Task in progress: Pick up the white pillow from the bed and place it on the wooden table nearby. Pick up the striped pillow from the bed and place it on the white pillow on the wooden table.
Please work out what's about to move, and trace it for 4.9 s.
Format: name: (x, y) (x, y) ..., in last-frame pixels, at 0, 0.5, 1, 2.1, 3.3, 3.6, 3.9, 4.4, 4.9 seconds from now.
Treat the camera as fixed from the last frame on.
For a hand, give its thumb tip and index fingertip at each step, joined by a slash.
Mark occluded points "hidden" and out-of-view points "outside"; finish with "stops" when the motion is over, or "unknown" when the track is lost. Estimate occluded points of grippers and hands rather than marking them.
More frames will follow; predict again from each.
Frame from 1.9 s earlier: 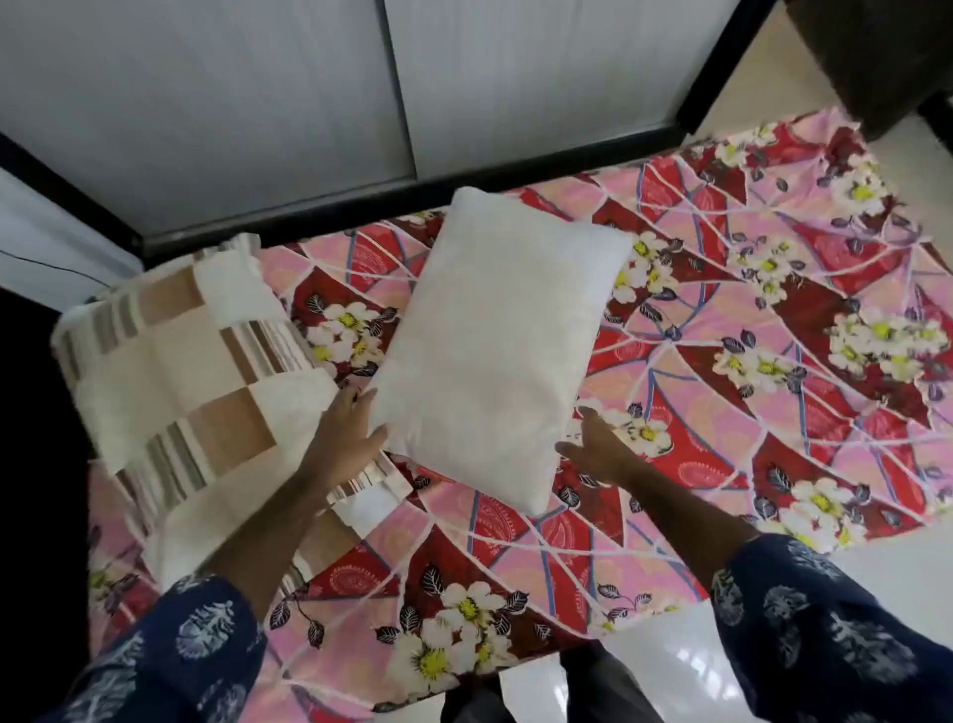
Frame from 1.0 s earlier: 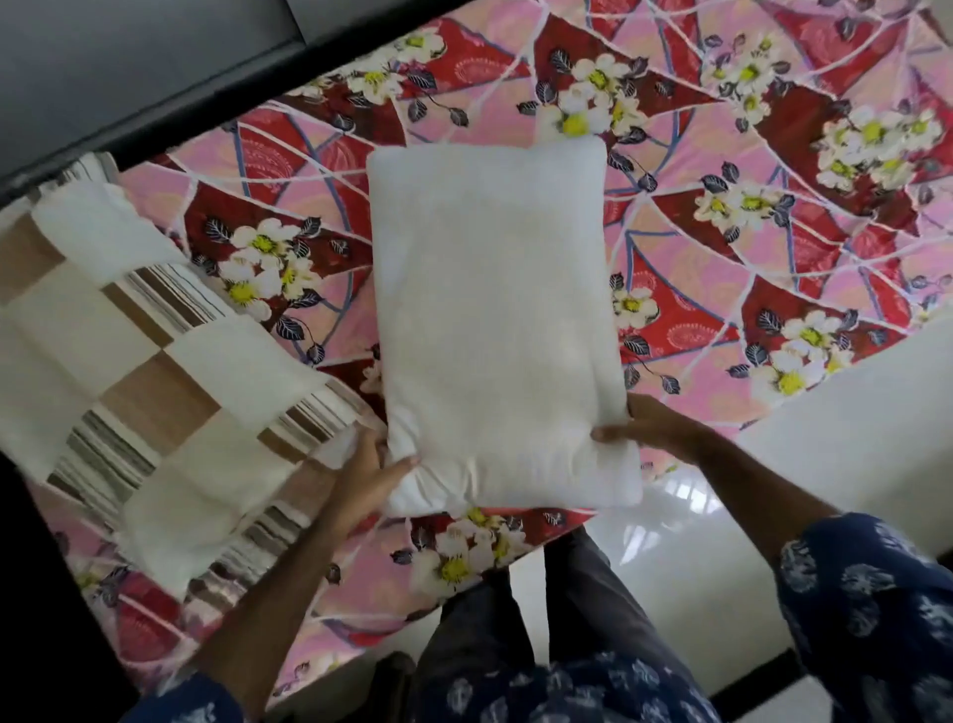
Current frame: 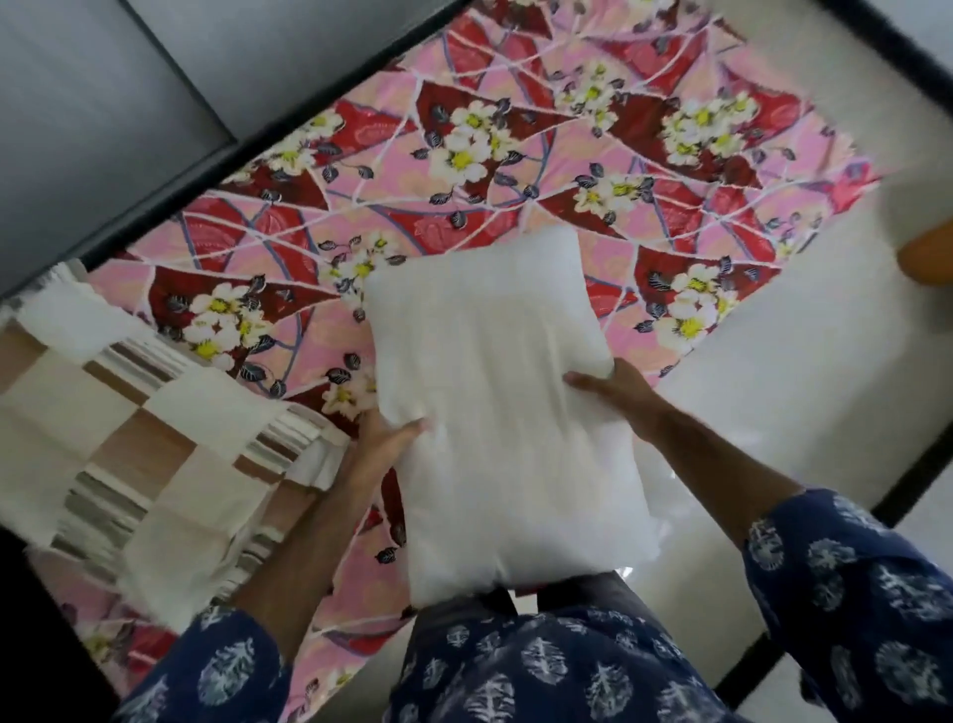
white pillow: (503, 414) (756, 364) outside outside outside outside outside outside hidden
left hand: (433, 421)/(413, 402) (687, 346)/(639, 327) outside outside outside outside outside outside outside
right hand: (561, 378)/(569, 367) (889, 384)/(875, 368) outside outside outside outside outside outside outside

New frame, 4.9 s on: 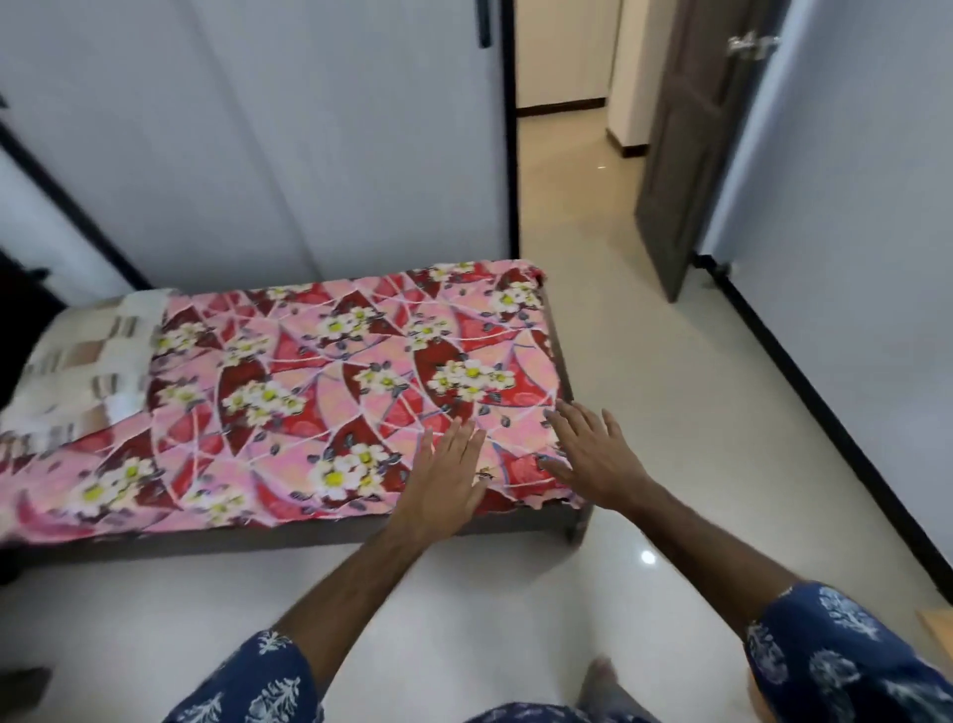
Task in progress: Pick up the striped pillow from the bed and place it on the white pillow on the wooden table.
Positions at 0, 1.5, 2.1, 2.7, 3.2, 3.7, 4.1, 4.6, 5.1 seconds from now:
beige and brown striped pillow: (86, 365) (86, 365) (86, 365) (96, 366) (70, 365) (71, 391) (82, 401) (31, 418) (60, 428)
left hand: (484, 481)/(471, 442) outside outside (17, 423)/(14, 424) outside outside (26, 402)/(30, 405) outside/(8, 378) (30, 374)/(65, 360)
right hand: (534, 451)/(545, 412) (36, 397)/(34, 375) (61, 382)/(84, 367) (116, 387)/(147, 387) (80, 387)/(98, 384) (89, 420)/(102, 416) (87, 367)/(110, 380) (48, 374)/(67, 381) (40, 418)/(72, 422)

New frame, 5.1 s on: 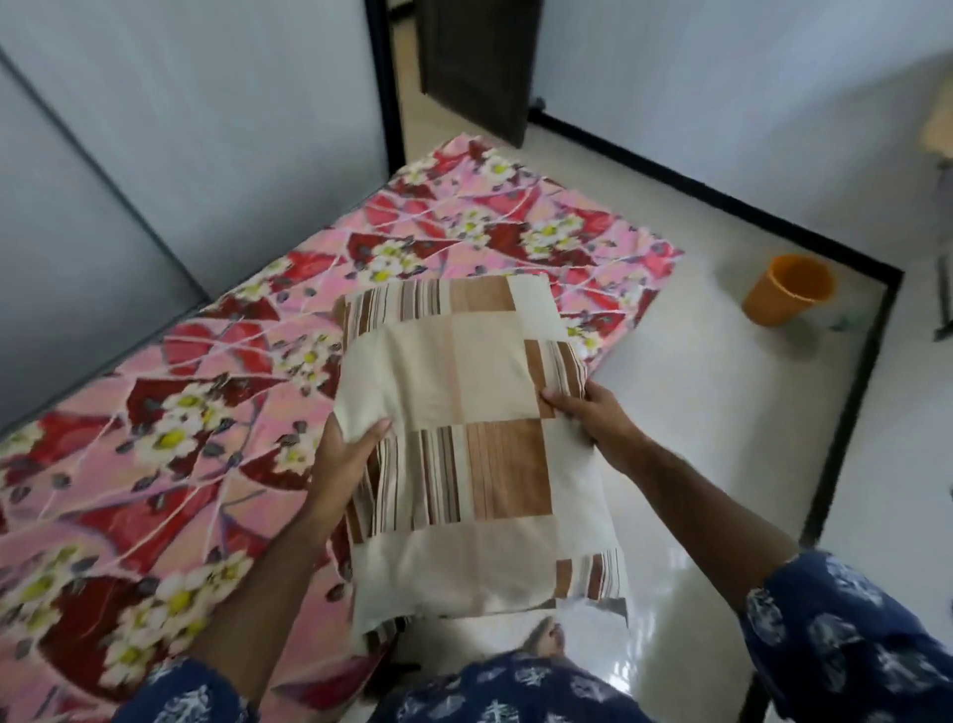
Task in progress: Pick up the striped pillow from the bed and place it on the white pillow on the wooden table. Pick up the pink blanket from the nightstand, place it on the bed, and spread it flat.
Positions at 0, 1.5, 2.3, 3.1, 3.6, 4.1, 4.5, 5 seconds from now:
beige and brown striped pillow: (469, 447) outside outside outside outside outside hidden hidden
left hand: (388, 421)/(359, 402) outside outside outside outside outside/(924, 16) (866, 107)/(820, 92) (810, 277)/(777, 293)
right hand: (537, 397)/(544, 386) outside outside outside outside outside (879, 94)/(839, 64) (788, 254)/(728, 233)

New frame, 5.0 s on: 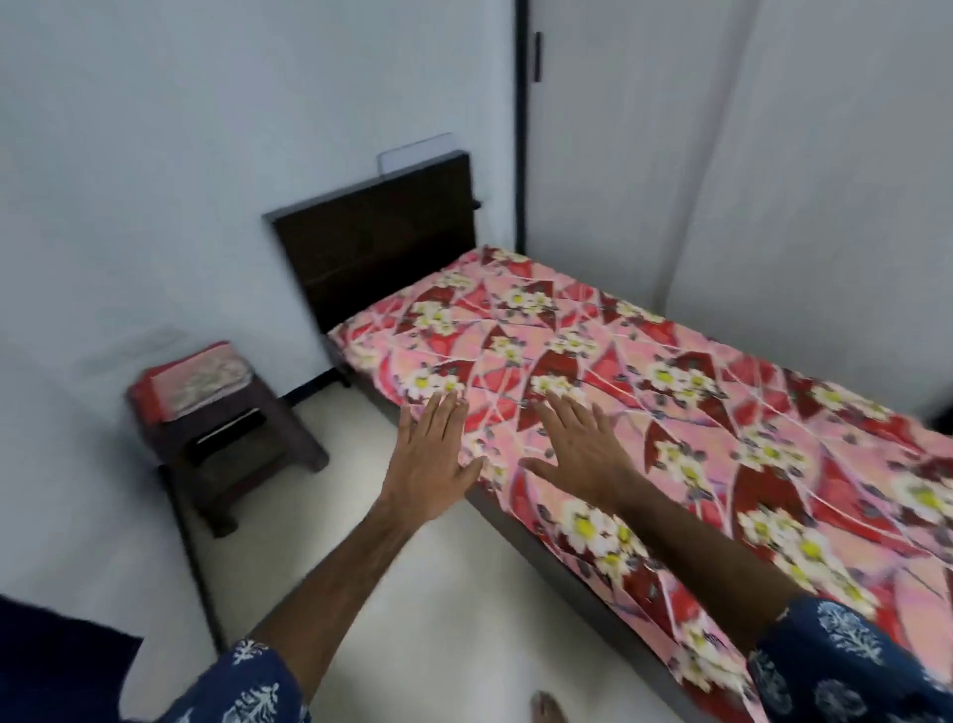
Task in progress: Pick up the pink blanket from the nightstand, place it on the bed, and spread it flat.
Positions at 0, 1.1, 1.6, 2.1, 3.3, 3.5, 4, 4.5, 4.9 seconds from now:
pink patterned blanket with red border: (191, 382) (191, 382) (191, 382) (195, 378) (241, 321) (272, 315) (386, 347) (531, 421) (667, 608)
left hand: (489, 457)/(467, 408) (173, 361)/(152, 348) (175, 348)/(163, 342) (196, 382)/(194, 373) (232, 303)/(243, 297) (262, 287)/(277, 287) (379, 292)/(400, 291) (568, 370)/(576, 375) (748, 540)/(768, 544)
right hand: (524, 457)/(541, 399) (231, 346)/(229, 326) (222, 334)/(227, 328) (224, 364)/(231, 366) (238, 301)/(253, 287) (279, 308)/(298, 291) (395, 384)/(429, 384) (525, 435)/(545, 456) (717, 698)/(728, 713)

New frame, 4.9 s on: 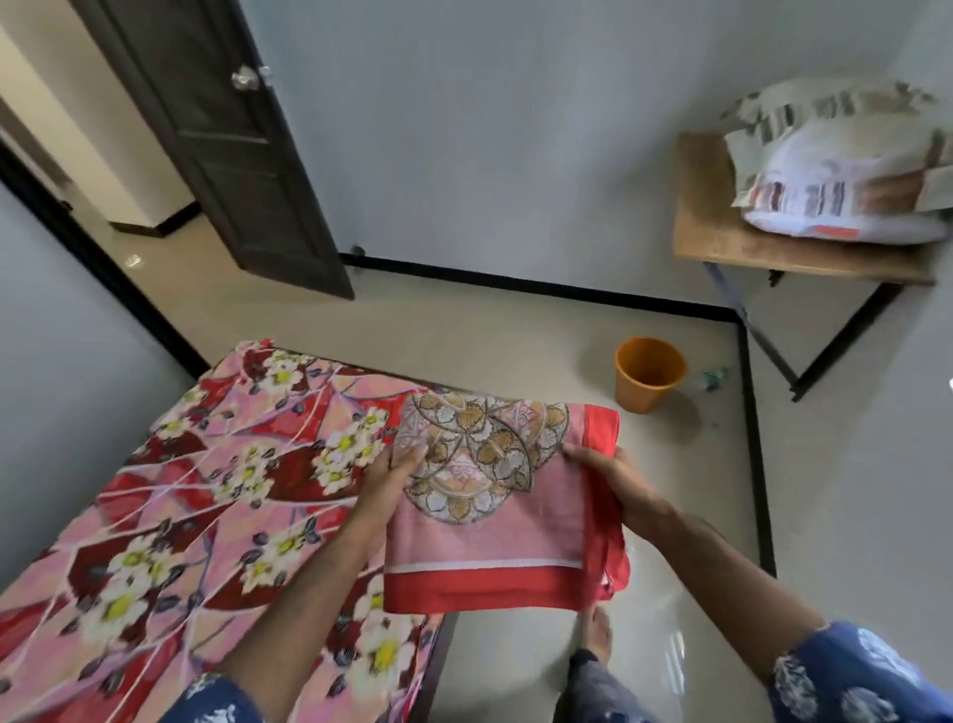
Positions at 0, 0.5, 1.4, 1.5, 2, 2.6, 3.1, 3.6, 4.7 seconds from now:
pink patterned blanket with red border: (503, 502) (572, 324) (471, 200) (459, 192) (379, 232) (305, 303) (287, 343) (303, 370) (317, 402)
left hand: (429, 442)/(414, 436) (511, 288)/(507, 299) (429, 192)/(430, 205) (417, 184)/(415, 197) (353, 242)/(348, 257) (300, 298)/(316, 333) (309, 352)/(307, 363) (330, 368)/(332, 392) (357, 384)/(347, 411)
right hand: (562, 449)/(559, 447) (607, 272)/(605, 277) (478, 161)/(475, 169) (458, 155)/(454, 160) (349, 196)/(349, 208) (254, 286)/(255, 300) (220, 331)/(236, 342) (257, 345)/(248, 356) (287, 399)/(267, 419)

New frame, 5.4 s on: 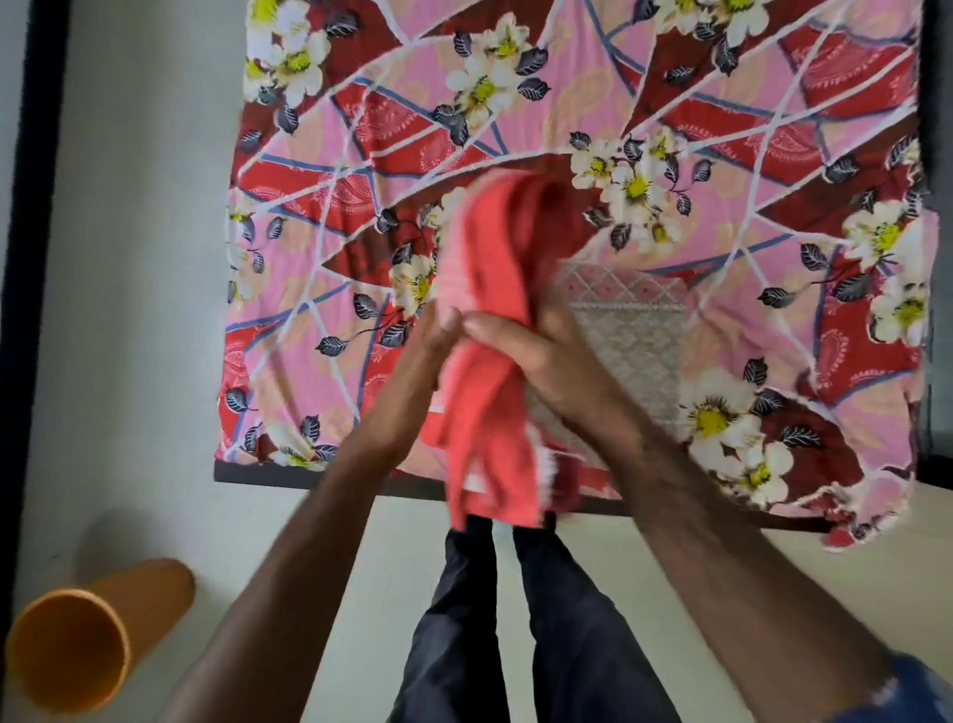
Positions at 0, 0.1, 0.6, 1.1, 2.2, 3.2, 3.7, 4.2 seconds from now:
pink patterned blanket with red border: (529, 350) (466, 340) (435, 348) (437, 340) (412, 265) (444, 238) (450, 243) (469, 242)
left hand: (461, 334)/(472, 330) (339, 327)/(373, 331) (276, 432)/(253, 392) (381, 444)/(380, 443) (267, 62)/(283, 66) (407, 207)/(408, 178) (440, 440)/(457, 378) (529, 420)/(520, 376)
right hand: (473, 320)/(481, 275) (353, 289)/(357, 246) (362, 403)/(341, 383) (516, 486)/(519, 464) (611, 147)/(583, 156) (553, 210)/(554, 184) (613, 437)/(629, 381) (616, 359)/(610, 355)

